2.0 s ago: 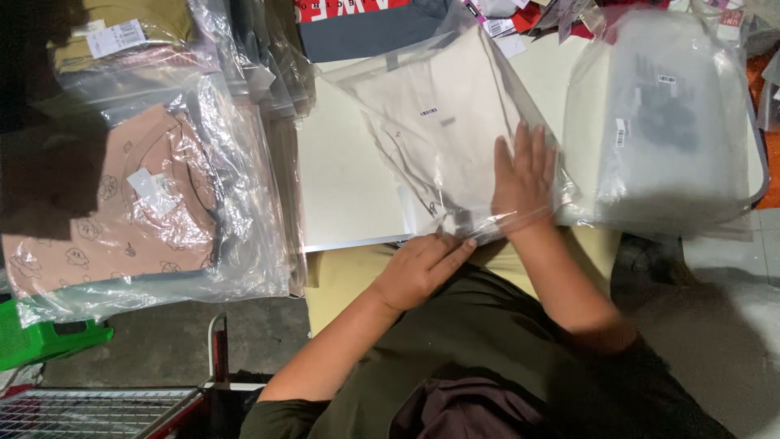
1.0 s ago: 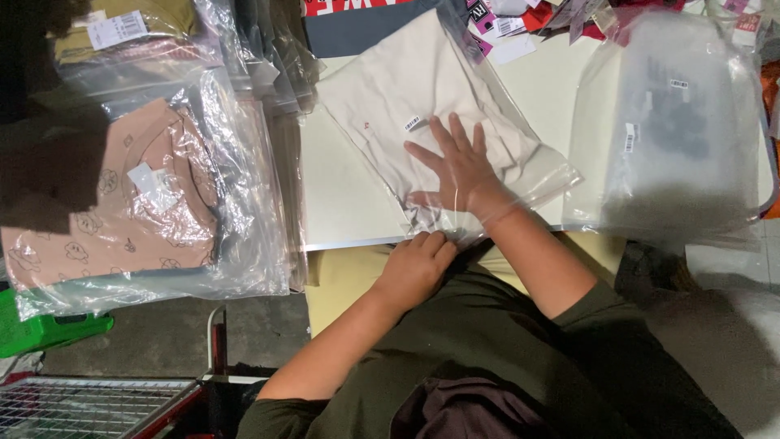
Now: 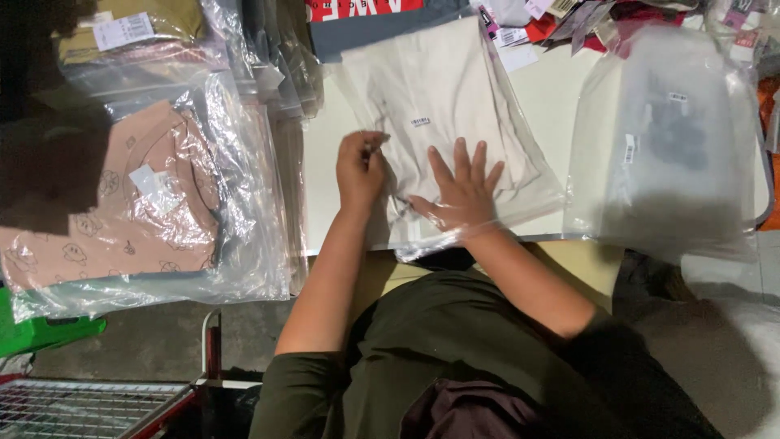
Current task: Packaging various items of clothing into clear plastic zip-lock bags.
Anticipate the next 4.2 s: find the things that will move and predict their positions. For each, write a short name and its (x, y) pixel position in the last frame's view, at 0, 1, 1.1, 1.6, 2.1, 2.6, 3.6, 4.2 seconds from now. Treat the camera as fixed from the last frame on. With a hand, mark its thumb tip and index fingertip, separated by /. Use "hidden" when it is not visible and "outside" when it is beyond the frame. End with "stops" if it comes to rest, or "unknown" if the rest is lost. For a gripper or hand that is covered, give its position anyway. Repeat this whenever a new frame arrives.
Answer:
white shirt in clear zip-lock bag: (439, 128) (417, 122) (420, 118) (426, 118) (425, 114) (434, 124) (453, 152) (458, 158)
left hand: (373, 152)/(377, 137) (407, 166)/(373, 122) (419, 178)/(394, 137) (416, 222)/(416, 211) (426, 219)/(421, 213) (353, 137)/(337, 124) (356, 161)/(364, 162) (401, 151)/(402, 124)
right hand: (410, 201)/(432, 148) (472, 159)/(484, 130) (455, 173)/(464, 130) (492, 214)/(503, 216) (449, 208)/(437, 198) (508, 109)/(505, 96) (520, 88)/(517, 91) (467, 126)/(473, 96)

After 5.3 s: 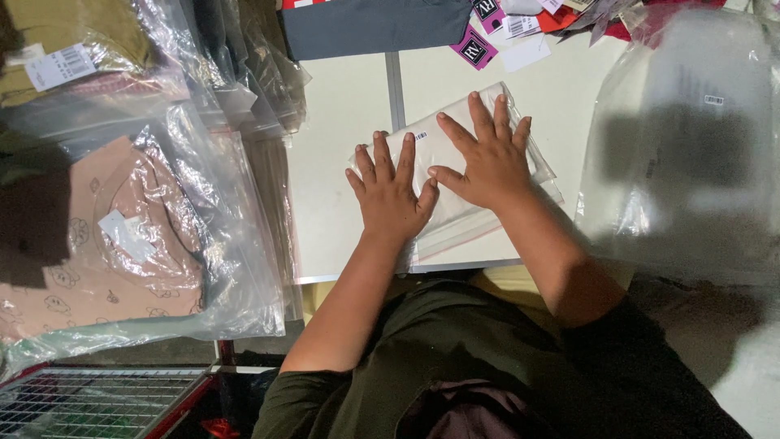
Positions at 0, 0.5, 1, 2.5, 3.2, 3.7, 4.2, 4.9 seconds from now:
white shirt in clear zip-lock bag: (453, 171) (453, 173) (453, 173) (443, 174) (428, 182) (445, 196) (449, 186) (450, 187)
left hand: (432, 180)/(410, 137) (456, 205)/(411, 138) (456, 213)/(407, 138) (388, 223)/(379, 213) (397, 299)/(389, 275) (396, 285)/(401, 299) (405, 287)/(407, 290) (420, 291)/(419, 287)
right hand: (432, 173)/(441, 118) (434, 175)/(442, 118) (431, 174)/(442, 111) (455, 236)/(455, 230) (420, 284)/(415, 257) (436, 287)/(434, 277) (444, 282)/(449, 279) (433, 274)/(428, 271)

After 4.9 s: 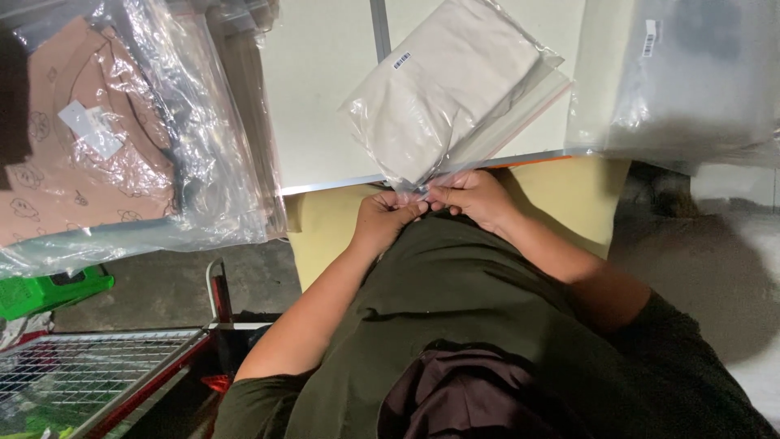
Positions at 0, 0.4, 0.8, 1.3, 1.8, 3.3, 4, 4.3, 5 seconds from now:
left hand: (422, 206)/(421, 204) (420, 201)/(420, 205) (418, 200)/(420, 205) (418, 201)/(419, 207) (416, 201)/(419, 203) (415, 191)/(418, 190) stops
right hand: (435, 189)/(429, 190) (433, 188)/(430, 194) (431, 190)/(424, 196) (431, 188)/(427, 197) (442, 180)/(431, 195) (457, 170)/(445, 168) (440, 177)/(430, 178) (438, 174)/(431, 181) (435, 183)/(424, 188)

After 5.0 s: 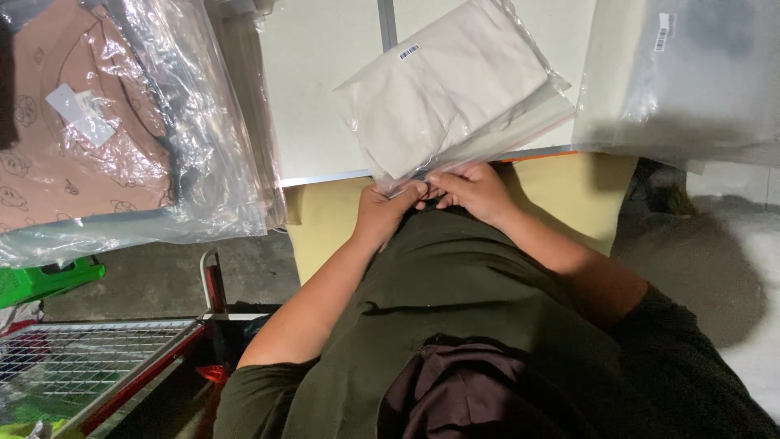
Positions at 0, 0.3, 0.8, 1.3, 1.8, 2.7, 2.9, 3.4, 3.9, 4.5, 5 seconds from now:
white shirt in clear zip-lock bag: (452, 90) (453, 92) (454, 94) (435, 91) (433, 93) (436, 101) (435, 100) (438, 100) (444, 98) (448, 100) (459, 105)
left hand: (420, 188)/(423, 185) (422, 187)/(425, 186) (416, 190)/(422, 190) (383, 178)/(386, 179) (412, 170)/(416, 170) (417, 174)/(424, 178) (415, 173)/(421, 179) (406, 165)/(421, 176) (391, 161)/(420, 171) (394, 160)/(415, 170) (382, 178)/(399, 188)
right hand: (438, 177)/(427, 181) (435, 177)/(428, 185) (435, 180)/(427, 186) (462, 156)/(454, 158) (446, 165)/(435, 165) (439, 169)/(427, 176) (447, 164)/(430, 171) (468, 162)/(450, 171) (501, 153)/(482, 166) (529, 150)/(503, 169) (544, 138)/(526, 149)

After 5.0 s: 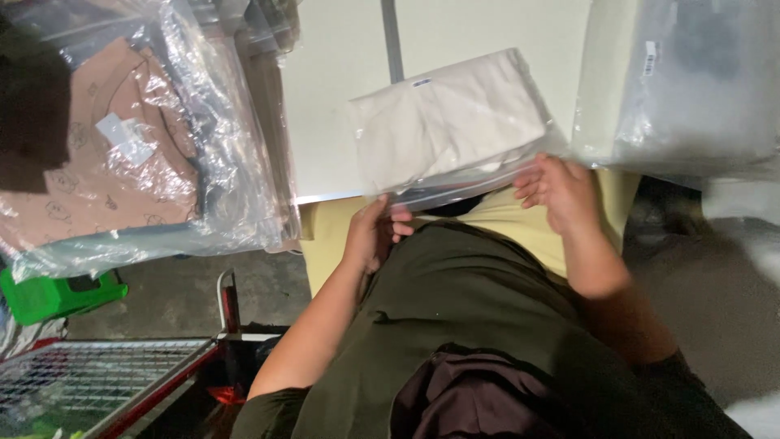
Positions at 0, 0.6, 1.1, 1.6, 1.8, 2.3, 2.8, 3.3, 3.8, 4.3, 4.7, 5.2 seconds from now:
white shirt in clear zip-lock bag: (456, 128) (416, 100) (423, 99) (431, 100) (437, 106) (431, 129) (458, 130) (473, 129) (250, 262) stops
pink patterned shirt in clear zip-lock bag: (110, 149) (110, 149) (110, 149) (110, 149) (110, 149) (110, 149) (110, 149) (150, 153) (132, 190) (151, 206) (261, 143) (215, 164)
left hand: (385, 197)/(402, 207) (377, 155)/(384, 165) (412, 192)/(419, 195) (415, 197)/(423, 197) (407, 203)/(415, 204) (408, 217)/(415, 220) (222, 212)/(181, 207) (130, 243)/(135, 248) (160, 269)/(173, 281) (17, 174)/(15, 178) (141, 203)/(124, 194) (199, 213)/(251, 174)
right hand: (538, 156)/(522, 167) (549, 89)/(531, 110) (445, 171)/(436, 181) (434, 177)/(432, 181) (498, 134)/(500, 134) (551, 129)/(547, 121) (588, 108)/(573, 117) (597, 90)/(589, 105) (369, 183)/(357, 137) (310, 93)/(301, 87) (354, 81)/(344, 71) (310, 165)/(299, 168)

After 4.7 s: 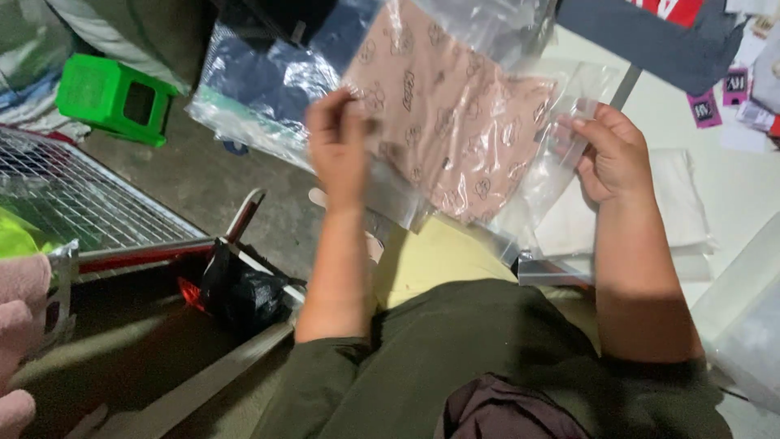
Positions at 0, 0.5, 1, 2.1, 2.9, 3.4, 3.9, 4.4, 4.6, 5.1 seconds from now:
white shirt in clear zip-lock bag: (615, 219) (615, 219) (615, 219) (615, 219) (684, 201) (674, 163) (694, 161) (661, 170) (685, 172) (724, 176)
pink patterned shirt in clear zip-lock bag: (463, 122) (465, 120) (494, 137) (340, 55) stops
left hand: (359, 109)/(351, 94) (392, 147)/(437, 141) (315, 128)/(342, 83) (250, 80)/(178, 67) (515, 145)/(515, 146) (537, 154)/(533, 107) (531, 178)/(505, 145) (598, 212)/(613, 166) (600, 212)/(616, 167) (600, 212)/(622, 162)
right hand: (582, 122)/(576, 110) (584, 175)/(567, 172) (561, 269)/(528, 261) (482, 176)/(462, 146) (670, 258)/(722, 236) (622, 191)/(661, 170) (701, 208)/(726, 196) (682, 218)/(696, 217) (694, 223)/(705, 226) (668, 242)/(662, 243)

